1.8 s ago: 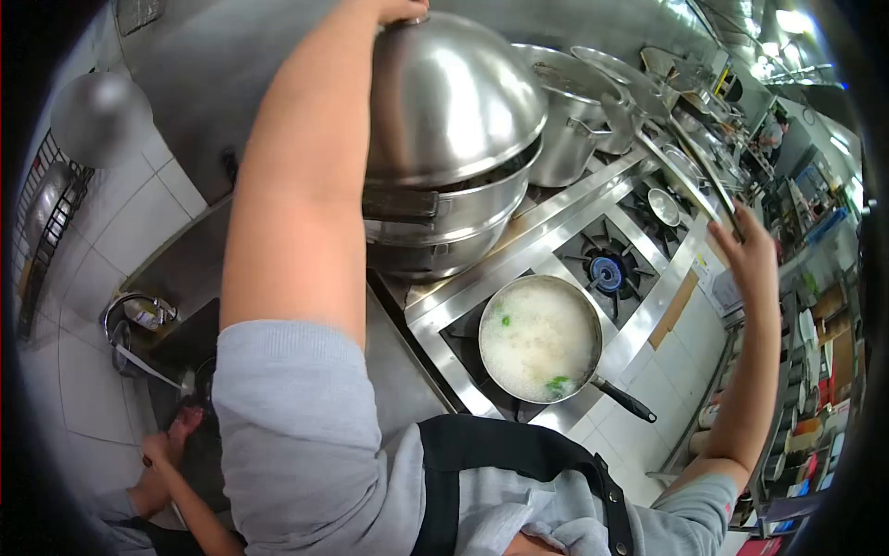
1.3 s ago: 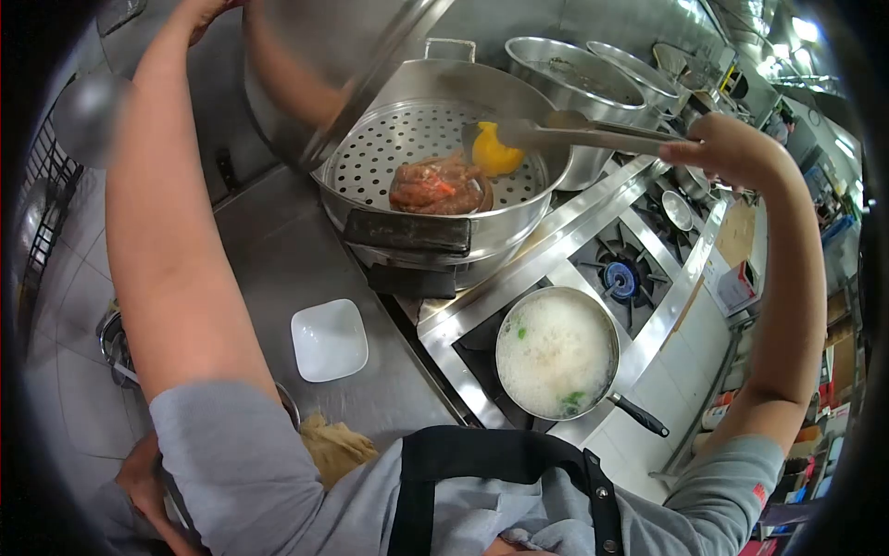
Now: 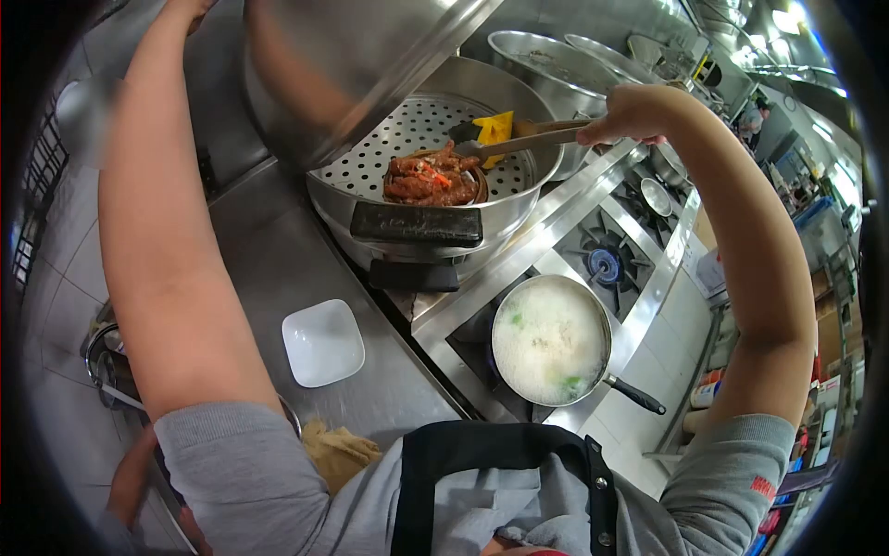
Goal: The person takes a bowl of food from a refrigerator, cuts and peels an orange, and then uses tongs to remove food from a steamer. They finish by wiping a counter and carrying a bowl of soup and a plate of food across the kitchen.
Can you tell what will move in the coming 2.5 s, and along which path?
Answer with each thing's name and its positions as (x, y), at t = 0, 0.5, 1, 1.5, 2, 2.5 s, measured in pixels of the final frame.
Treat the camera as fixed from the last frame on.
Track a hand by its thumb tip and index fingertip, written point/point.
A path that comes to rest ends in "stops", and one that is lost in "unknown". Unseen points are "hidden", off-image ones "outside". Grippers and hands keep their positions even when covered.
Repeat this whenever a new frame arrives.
yellow pumpkin piece: (493, 138) (489, 130) (480, 117) stops
right hand: (584, 142)/(633, 144) (579, 159)/(607, 143) (554, 153)/(589, 143) (557, 159)/(591, 147) (570, 164)/(593, 141) (579, 159)/(602, 139)

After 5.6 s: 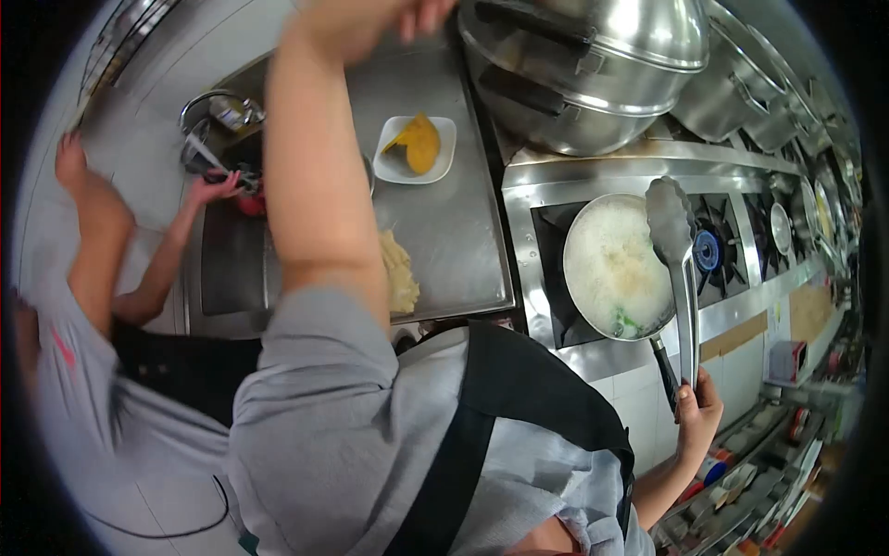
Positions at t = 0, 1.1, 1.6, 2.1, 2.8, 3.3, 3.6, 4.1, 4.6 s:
long metal tongs: (682, 278) (737, 427) (744, 446) (848, 348) (783, 361) (364, 91) (176, 28) hidden hidden
yellow pumpkin piece: (417, 143) (487, 236) (583, 340) (459, 228) (449, 225) stops
white square bowl: (414, 150) (503, 236) (580, 359) (454, 240) (431, 233) (431, 233) (431, 233) (431, 233) (442, 229)
left hand: (452, 48)/(445, 54) (484, 277)/(495, 273) (543, 381)/(556, 372) (443, 269)/(456, 265) (611, 402)/(602, 405) (482, 286)/(435, 178) outside unknown
right hand: (683, 385)/(687, 371) (692, 495)/(687, 482) (704, 502)/(702, 487) (779, 413)/(779, 351) (737, 403)/(734, 353) (454, 283)/(483, 169) (377, 297)/(333, 184) (499, 295)/(500, 269) (464, 261)/(459, 260)

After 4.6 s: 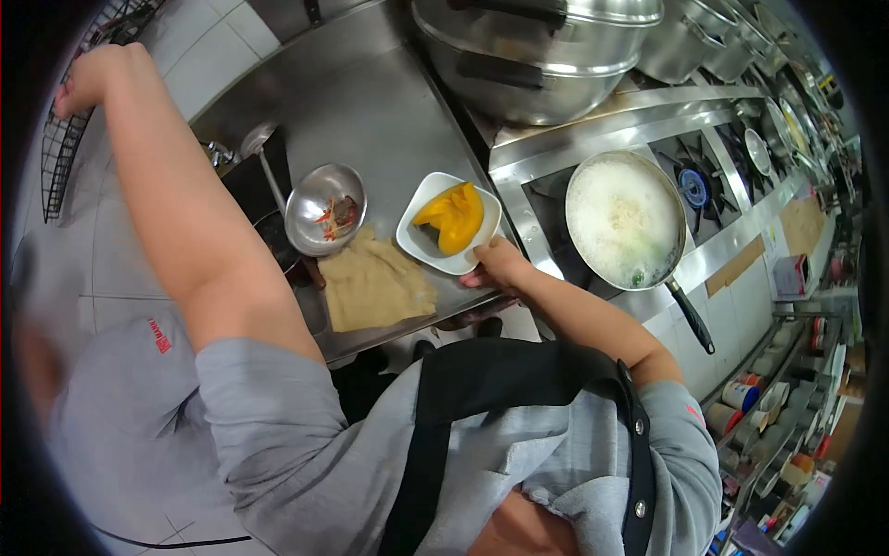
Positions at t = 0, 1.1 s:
yellow pumpkin piece: (451, 217) (716, 497)
white square bowl: (447, 224) (718, 510)
right hand: (474, 250)/(467, 251) (694, 511)/(695, 499)

